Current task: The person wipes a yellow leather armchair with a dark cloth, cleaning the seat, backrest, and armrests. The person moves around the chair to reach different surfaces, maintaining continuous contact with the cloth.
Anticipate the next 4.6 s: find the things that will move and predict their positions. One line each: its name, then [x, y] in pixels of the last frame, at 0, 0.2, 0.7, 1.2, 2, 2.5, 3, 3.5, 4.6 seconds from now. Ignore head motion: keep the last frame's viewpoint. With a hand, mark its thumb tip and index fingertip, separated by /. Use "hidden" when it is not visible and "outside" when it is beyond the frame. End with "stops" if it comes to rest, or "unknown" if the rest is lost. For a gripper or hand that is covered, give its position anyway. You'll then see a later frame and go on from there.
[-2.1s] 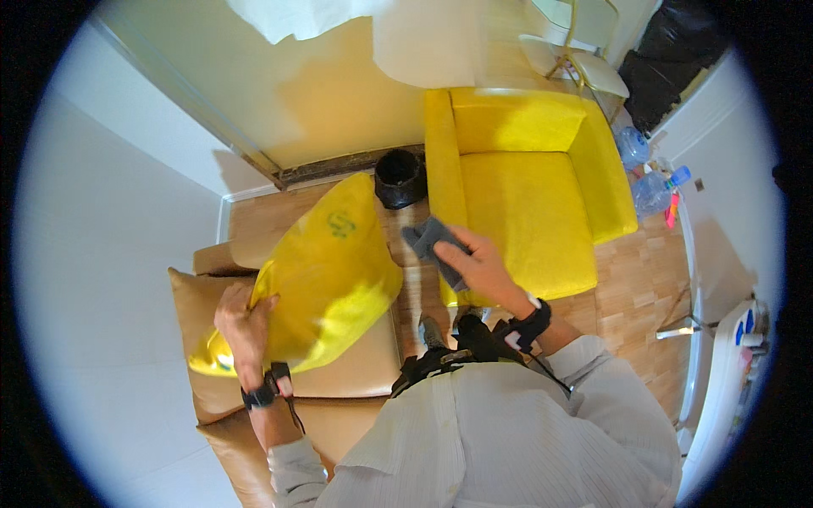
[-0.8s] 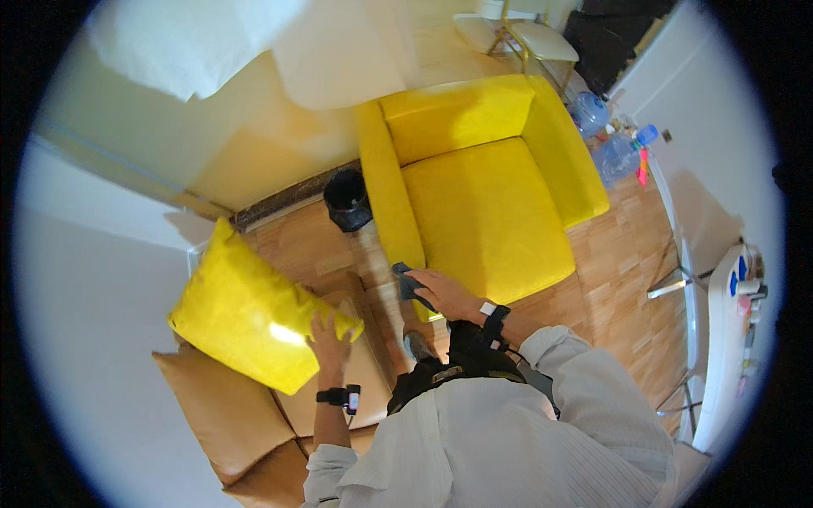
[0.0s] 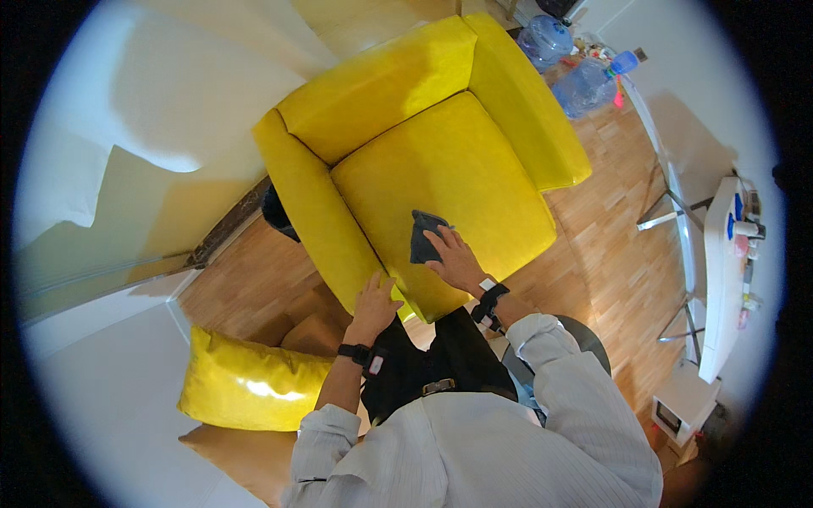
dark gray cloth: [427, 237] [422, 229] [420, 228] [407, 208] [388, 208] [410, 227] [446, 264] [422, 241] [410, 222]
left hand: [399, 306]/[392, 280] [403, 300]/[398, 275] [375, 266]/[375, 250] [358, 248]/[356, 234] [368, 243]/[363, 230] [395, 252]/[382, 220] [415, 252]/[390, 236] [398, 238]/[382, 236] [390, 225]/[375, 227]
right hand: [430, 260]/[430, 233] [437, 266]/[439, 243] [422, 255]/[412, 234] [412, 236]/[398, 217] [393, 237]/[381, 219] [416, 257]/[403, 238] [447, 291]/[434, 273] [424, 269]/[411, 255] [417, 249]/[403, 237]

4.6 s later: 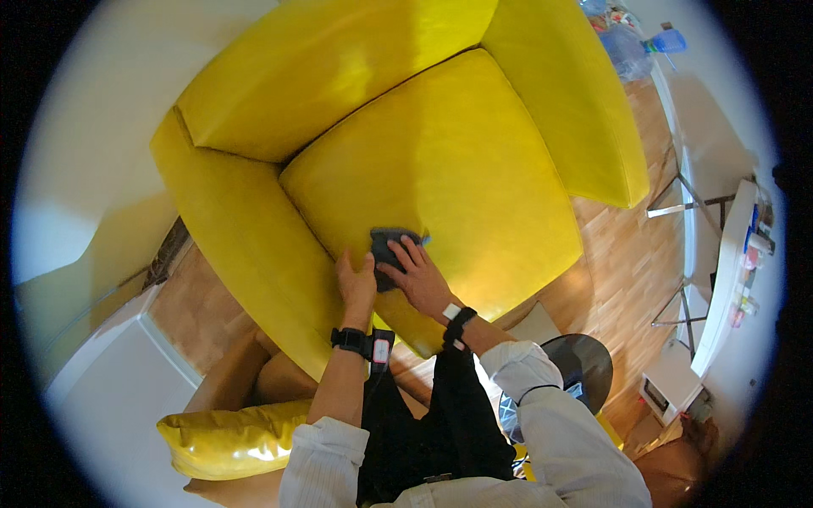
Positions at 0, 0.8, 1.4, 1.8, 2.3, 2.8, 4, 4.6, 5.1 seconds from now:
dark gray cloth: [394, 257] [493, 223] [538, 230] [560, 228] [559, 224] [562, 228] [505, 418] [489, 360] [427, 330]
yellow leather seat cushion: [434, 190] [434, 190] [434, 190] [434, 190] [434, 190] [434, 190] [355, 220] [385, 210] [365, 228]
left hand: [367, 252]/[347, 248] [443, 270]/[418, 248] [502, 271]/[480, 243] [511, 271]/[488, 243] [501, 272]/[483, 246] [497, 281]/[479, 253] [470, 346]/[473, 307] [456, 398]/[437, 364] [466, 411]/[425, 396]
right hand: [404, 282]/[385, 267] [481, 253]/[479, 229] [533, 245]/[536, 226] [560, 228]/[564, 216] [566, 210]/[553, 215] [560, 223]/[552, 219] [503, 415]/[490, 386] [493, 382]/[478, 354] [434, 333]/[400, 321]

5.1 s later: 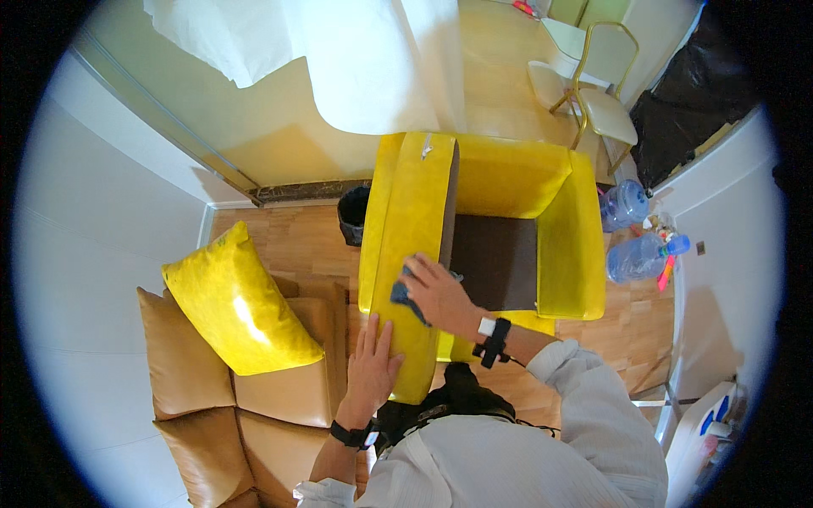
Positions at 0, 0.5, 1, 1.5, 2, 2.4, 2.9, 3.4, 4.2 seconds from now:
dark gray cloth: [412, 292] [419, 239] [409, 222] [418, 195] [413, 185] [406, 208] [396, 331] [391, 330] [408, 205]
yellow leather seat cushion: [409, 264] [416, 268] [405, 259] [399, 256] [393, 261] [398, 266] [412, 261] [408, 258] [410, 234]
left hand: [398, 355]/[388, 323] [404, 353]/[392, 320] [415, 353]/[385, 321] [425, 347]/[388, 315] [427, 345]/[396, 310] [428, 343]/[398, 307] [421, 385]/[362, 361] [417, 405]/[359, 365] [438, 293]/[370, 260]
right hand: [413, 297]/[405, 279] [419, 219]/[420, 214] [406, 251]/[394, 233] [417, 221]/[408, 206] [413, 219]/[402, 204] [404, 239]/[401, 227] [418, 362]/[396, 355] [420, 357]/[399, 355] [406, 234]/[395, 219]

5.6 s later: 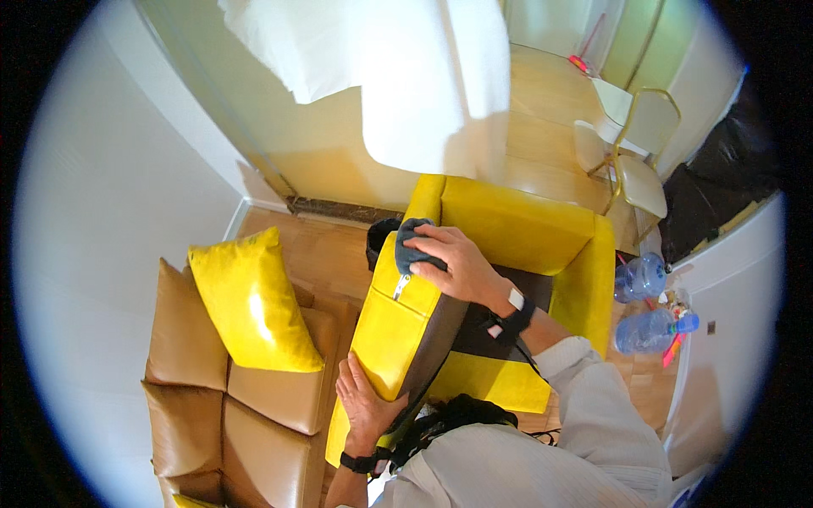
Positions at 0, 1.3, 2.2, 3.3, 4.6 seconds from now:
dark gray cloth: [417, 248] [352, 354] [390, 340] [418, 349] [407, 359]
yellow leather seat cushion: [400, 330] [368, 375] [368, 390] [381, 392] [426, 321]
left hand: [404, 394]/[348, 351] [350, 440]/[273, 393] [331, 451]/[283, 400] [361, 442]/[341, 381] [384, 415]/[352, 366]
right hand: [417, 271]/[411, 245] [363, 383]/[347, 360] [414, 384]/[387, 352] [419, 358]/[412, 352] [410, 385]/[390, 363]

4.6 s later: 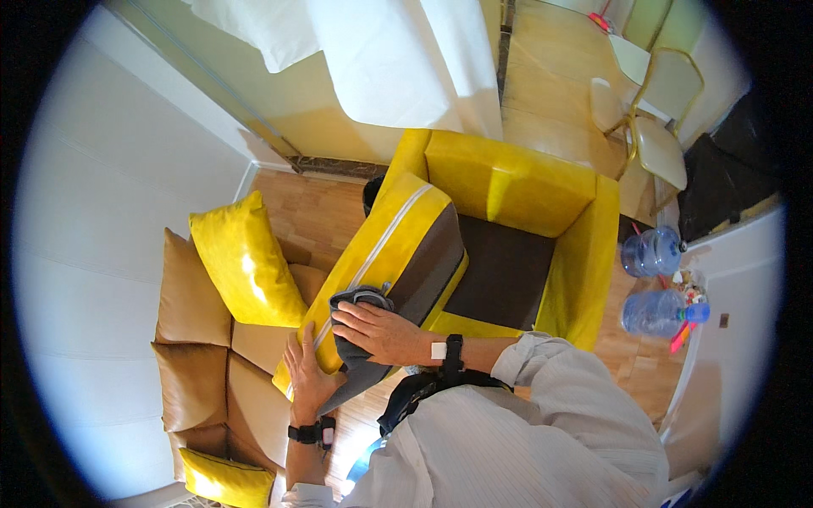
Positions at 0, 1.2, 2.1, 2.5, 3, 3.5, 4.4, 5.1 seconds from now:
dark gray cloth: [358, 320] [375, 245] [350, 272] [406, 216] [428, 227] [364, 296] [406, 257] [305, 346]
yellow leather seat cushion: [384, 282] [356, 309] [355, 307] [361, 307] [366, 316] [361, 334] [382, 311] [378, 281]
left hand: [342, 373]/[310, 324] [360, 364]/[300, 329] [320, 366]/[288, 351] [399, 305]/[344, 266] [401, 300]/[353, 246] [358, 374]/[297, 320] [372, 331]/[331, 265] [350, 400]/[287, 353]
right hand: [361, 346]/[339, 324] [361, 283]/[356, 250] [349, 309]/[335, 285] [386, 248]/[380, 223] [421, 223]/[419, 217] [384, 355]/[343, 277] [394, 318]/[379, 234] [311, 397]/[283, 357]

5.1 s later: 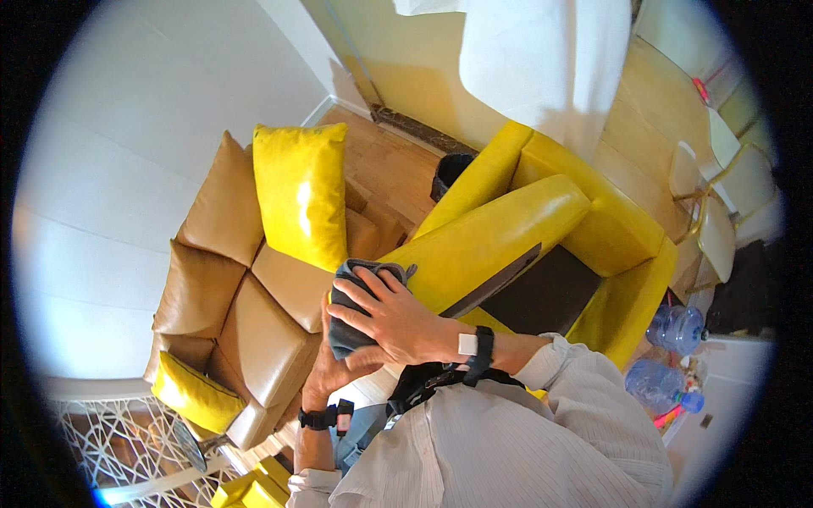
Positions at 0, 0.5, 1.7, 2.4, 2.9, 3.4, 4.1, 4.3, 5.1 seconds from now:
dark gray cloth: [362, 302] [430, 270] [505, 249] [504, 239] [521, 226] [461, 281] [452, 290] [456, 290] [429, 304]
yellow leather seat cushion: [457, 260] [429, 282] [439, 287] [445, 283] [433, 292] [429, 313] [439, 308] [434, 306] [412, 323]
left hand: [379, 369]/[328, 300] [324, 333]/[318, 322] [382, 330]/[347, 309] [443, 319]/[399, 275] [456, 323]/[417, 272] [390, 365]/[347, 321] [437, 336]/[406, 284] [420, 347]/[386, 296] [423, 358]/[393, 310]
right hand: [349, 357]/[334, 307] [413, 297]/[409, 265] [482, 264]/[496, 231] [472, 258]/[486, 227] [498, 234]/[508, 209] [431, 319]/[437, 274] [438, 301]/[439, 269] [449, 293]/[445, 272] [423, 319]/[419, 290]

